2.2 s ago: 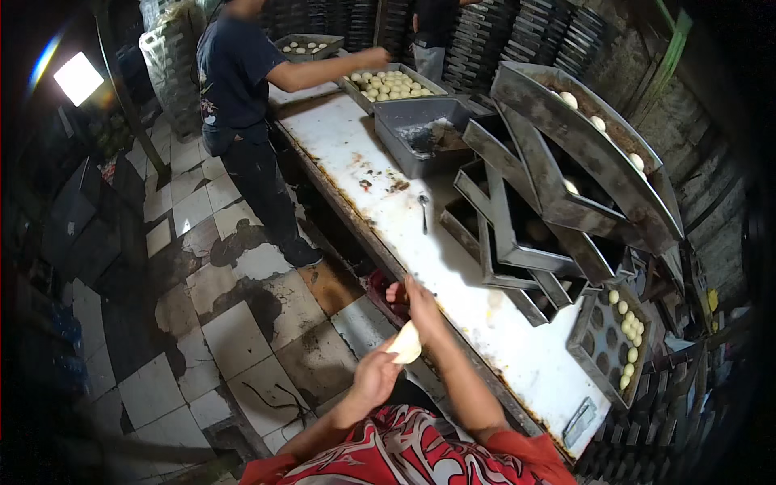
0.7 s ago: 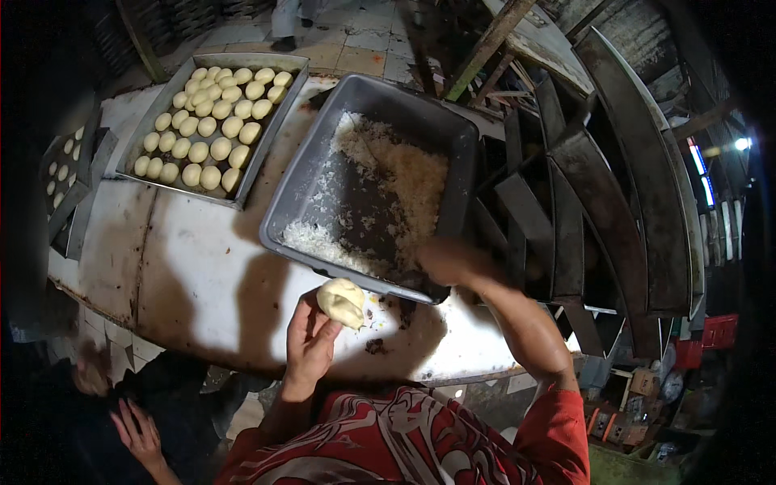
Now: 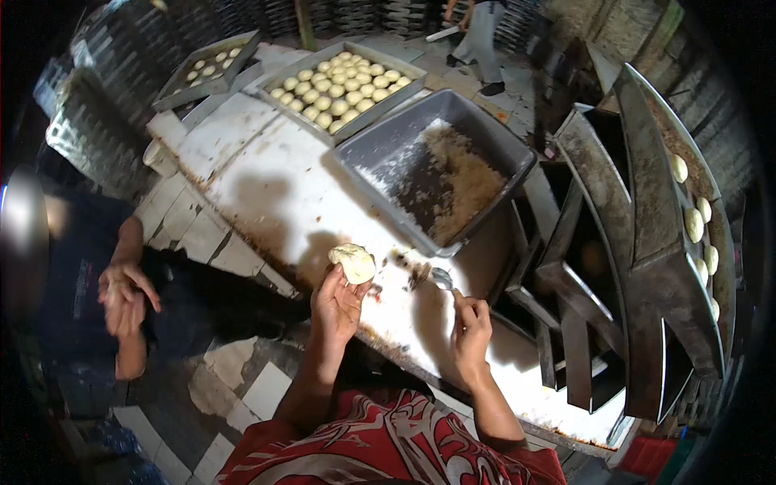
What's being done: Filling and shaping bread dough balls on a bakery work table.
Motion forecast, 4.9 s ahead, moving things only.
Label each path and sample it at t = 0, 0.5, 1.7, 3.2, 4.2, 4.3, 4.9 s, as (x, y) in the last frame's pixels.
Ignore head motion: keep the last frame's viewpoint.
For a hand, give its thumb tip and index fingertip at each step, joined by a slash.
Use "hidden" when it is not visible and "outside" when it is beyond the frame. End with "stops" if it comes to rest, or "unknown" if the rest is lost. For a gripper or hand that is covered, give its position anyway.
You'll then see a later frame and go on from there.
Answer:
metal spoon: (445, 283) (478, 306) hidden hidden (436, 176) (444, 177) (443, 229)
pale dough ball: (353, 262) (440, 387) hidden (636, 356) stops
pale dough ball: (658, 372) (658, 372) (658, 372) (438, 455) (436, 328) (429, 320) (375, 272)
left hand: (335, 265)/(349, 251) (442, 383)/(453, 356) (561, 420)/(566, 410) (464, 477)/(466, 467) (405, 331)/(425, 296) (390, 314)/(414, 279) (344, 213)/(365, 198)
right hand: (458, 311)/(457, 292) (448, 405)/(453, 395) (575, 393)/(575, 396) outside (456, 206)/(457, 210) (460, 197)/(460, 200) (467, 245)/(468, 245)

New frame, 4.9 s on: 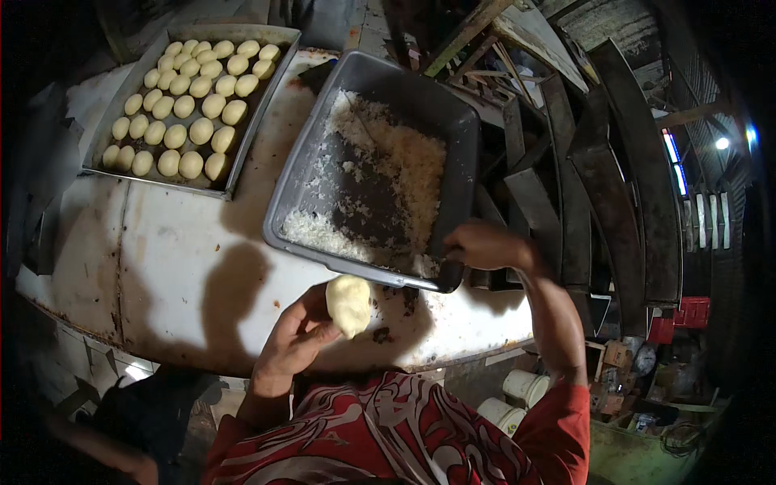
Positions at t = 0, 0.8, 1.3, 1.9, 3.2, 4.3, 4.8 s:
metal spoon: (434, 262) (459, 300) hidden hidden hidden hidden hidden
pale dough ball: (348, 303) (352, 234) (489, 380) (568, 305) (601, 260) (593, 250) (593, 250)
pale dough ball: (605, 234) (605, 234) (605, 234) (605, 234) (605, 234) (500, 375) (445, 386)
left hand: (342, 325)/(342, 283) (360, 224)/(350, 212) (475, 373)/(472, 352) (571, 307)/(569, 296) (575, 308)/(577, 290) (529, 397)/(519, 383) (473, 407)/(466, 399)
right hand: (450, 255)/(447, 250) (461, 316)/(465, 302) (495, 393)/(496, 389) (563, 328)/(564, 321) (597, 263)/(601, 255) (534, 386)/(524, 382) (441, 311)/(444, 290)

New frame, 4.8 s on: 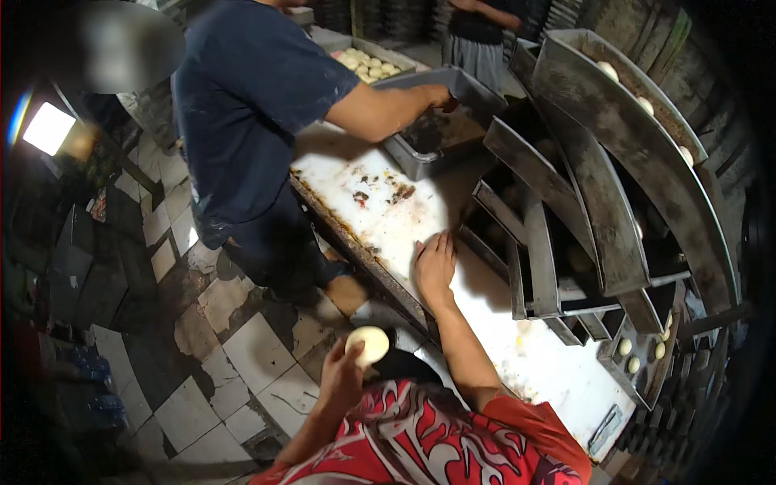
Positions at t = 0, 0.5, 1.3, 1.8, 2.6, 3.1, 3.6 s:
metal spoon: hidden (432, 224) (412, 154) (419, 141) (456, 215) hidden hidden
pale dough ball: (367, 344) (385, 269) (367, 164) (404, 136) (401, 295) (511, 368) hidden
left hand: (361, 347)/(366, 340) (386, 259)/(388, 247) (346, 143)/(362, 137) (391, 114)/(398, 114) (397, 286)/(412, 278) (519, 373)/(526, 361) (534, 377)/(550, 350)
right hand: (421, 251)/(437, 240) (433, 242)/(438, 244) (424, 157)/(428, 163) (418, 178)/(423, 152) (398, 315)/(403, 307) (501, 402)/(512, 390) (527, 394)/(531, 387)

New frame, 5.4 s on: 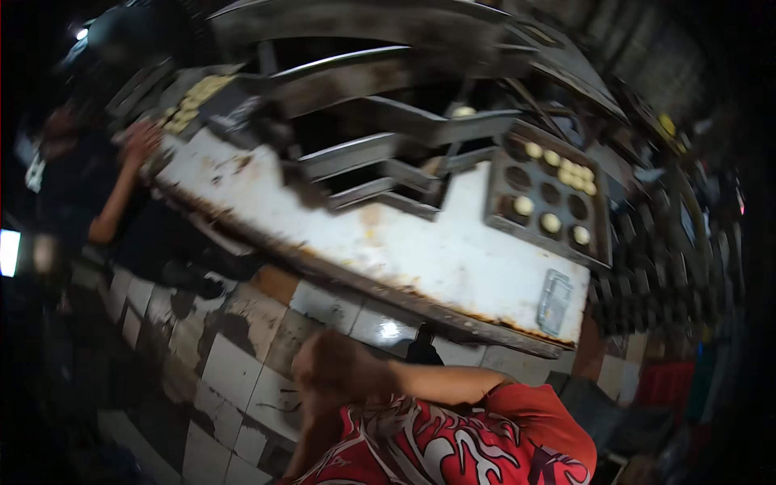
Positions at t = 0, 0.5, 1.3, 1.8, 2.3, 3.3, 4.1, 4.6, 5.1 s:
metal spoon: hidden hidden (246, 155) (252, 139) (257, 125) (252, 162) (269, 177) stops
pale dough ball: hidden (315, 327) (256, 220) (215, 179) (231, 141) (215, 181) (383, 269) (473, 271) hidden
left hand: (327, 365)/(314, 347) (299, 327)/(298, 314) (237, 204)/(243, 192) (186, 171)/(200, 155) (210, 131)/(220, 128) (209, 177)/(223, 166) (383, 263)/(395, 259) (472, 257)/(472, 237) (353, 305)/(358, 295)
right hand: (316, 381)/(305, 368) (262, 222)/(265, 216) (241, 158)/(242, 151) (270, 134)/(276, 135) (253, 121)/(259, 123) (241, 174)/(240, 178) (386, 278)/(394, 273) (484, 266)/(481, 262) (459, 262)/(462, 266)

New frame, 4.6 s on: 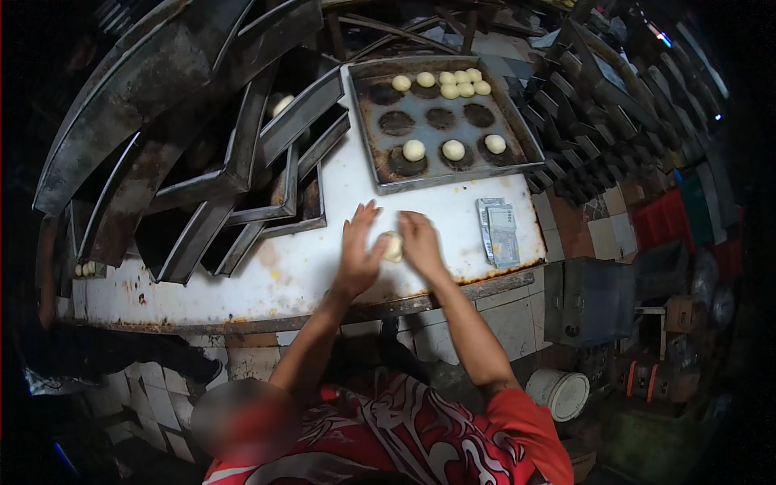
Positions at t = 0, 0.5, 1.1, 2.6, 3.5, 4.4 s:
metal spoon: (165, 280) (165, 280) (165, 280) (165, 280) (136, 259) (125, 243)
pale dough ball: (390, 246) hidden hidden (387, 114) stops
pale dough ball: (401, 82) (401, 82) (401, 82) (313, 384) (252, 308) (183, 291)
left hand: (379, 237)/(368, 215) (296, 349)/(296, 337) (306, 342)/(309, 330) (272, 411)/(280, 396) (173, 315)/(172, 298) (104, 278)/(109, 263)
right hand: (401, 232)/(397, 228) (373, 244)/(378, 246) (410, 252)/(415, 242) (244, 385)/(243, 383) (144, 273)/(138, 266) (115, 241)/(119, 237)

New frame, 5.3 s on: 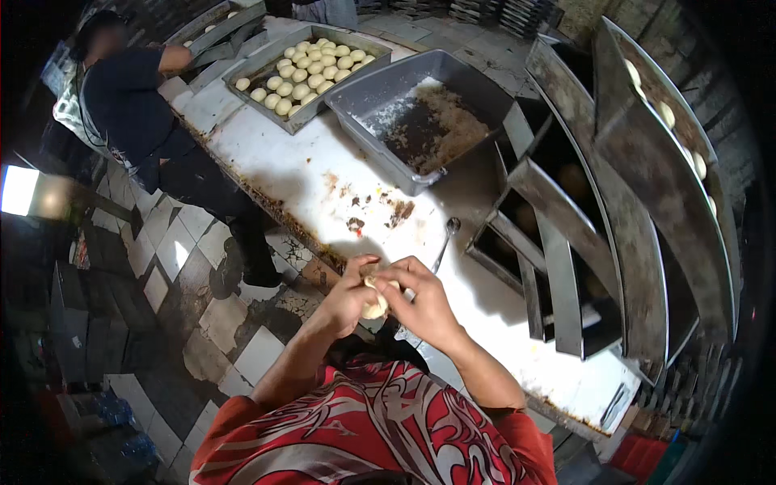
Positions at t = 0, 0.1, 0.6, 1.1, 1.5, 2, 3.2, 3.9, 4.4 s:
metal spoon: (447, 239) (447, 239) (447, 239) (447, 239) (447, 239) (447, 239) (447, 239) (450, 242) (449, 149)
pale dough ball: (375, 298) (371, 311) (573, 417) (612, 392) (648, 370) (682, 342) (663, 383) hidden hidden
pale dough ball: hidden hidden hidden hidden hidden hidden (476, 444) (389, 317) (438, 260)
left hand: (372, 290)/(377, 258) (367, 299)/(374, 277) (523, 377)/(528, 359) (565, 393)/(581, 378) (543, 416)/(551, 409) (558, 403)/(562, 394) (466, 449)/(475, 436) (397, 326)/(384, 306) (429, 276)/(441, 255)
right hand: (389, 284)/(385, 267) (381, 324)/(380, 306) (519, 398)/(529, 387) (577, 376)/(580, 372) (574, 356)/(575, 359) (648, 320)/(655, 319) (504, 419)/(486, 415) (443, 260)/(453, 257) (459, 187)/(460, 171)

